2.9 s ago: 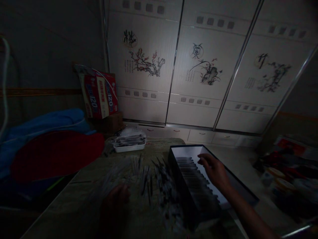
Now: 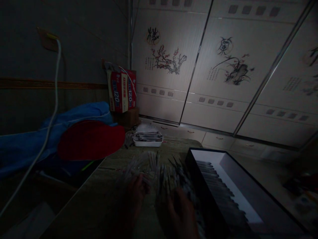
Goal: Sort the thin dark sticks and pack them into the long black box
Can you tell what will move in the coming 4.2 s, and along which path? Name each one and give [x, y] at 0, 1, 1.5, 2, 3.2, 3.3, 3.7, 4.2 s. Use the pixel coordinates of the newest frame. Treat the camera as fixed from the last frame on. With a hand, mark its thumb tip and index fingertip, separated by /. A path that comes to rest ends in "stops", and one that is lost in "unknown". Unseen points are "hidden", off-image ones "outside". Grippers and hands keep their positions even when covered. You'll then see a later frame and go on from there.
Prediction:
clear plastic sleeve: [144, 179] [144, 180] [146, 183] [147, 178] [148, 179] [148, 180] [150, 181] [153, 184]
left hand: [144, 174]/[145, 178] [147, 175]/[146, 179] [151, 178]/[152, 183] [149, 179]/[149, 179] [152, 180]/[152, 183] [152, 180]/[152, 182] [154, 179]/[152, 182] [156, 182]/[156, 185]
right hand: [169, 198]/[169, 196] [169, 207]/[169, 213] [168, 206]/[169, 212] [195, 194]/[188, 195] [172, 175]/[167, 173] [171, 175]/[166, 173] [169, 191]/[168, 188] [167, 193]/[167, 191]

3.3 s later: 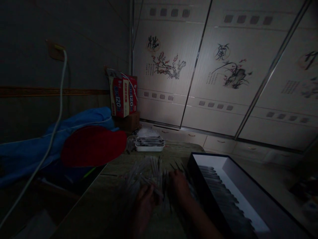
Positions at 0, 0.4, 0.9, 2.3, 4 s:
clear plastic sleeve: [152, 186] [153, 187] [156, 191] stops
thin dark stick: hidden [171, 194] [167, 197] [162, 194] [159, 192]
right hand: [174, 181]/[169, 179] [172, 198]/[171, 194] [170, 199]/[170, 198] [171, 210]/[170, 199] [169, 202]/[167, 196]

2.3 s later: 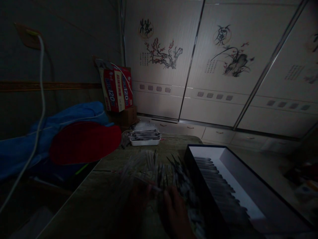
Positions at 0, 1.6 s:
right hand: [166, 204]/[165, 192] [163, 197]/[161, 190]

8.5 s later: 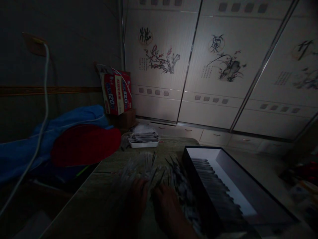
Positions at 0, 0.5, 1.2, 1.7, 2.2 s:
left hand: [144, 184]/[148, 182] [145, 192]/[151, 184] [144, 192]/[147, 188] [143, 179]/[144, 179] [141, 181]/[143, 177]
right hand: [157, 202]/[151, 196] [161, 209]/[156, 201] [172, 203]/[167, 197] [174, 203]/[167, 195] [165, 198]/[161, 201]

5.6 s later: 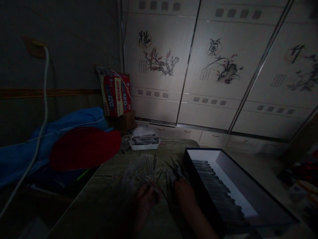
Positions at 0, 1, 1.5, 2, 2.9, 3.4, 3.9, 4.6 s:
clear plastic sleeve: [149, 183] [150, 185] [153, 189] stops
thin dark stick: hidden [170, 190] [166, 194] [163, 195] [160, 193] [158, 192] [157, 192] [156, 191]

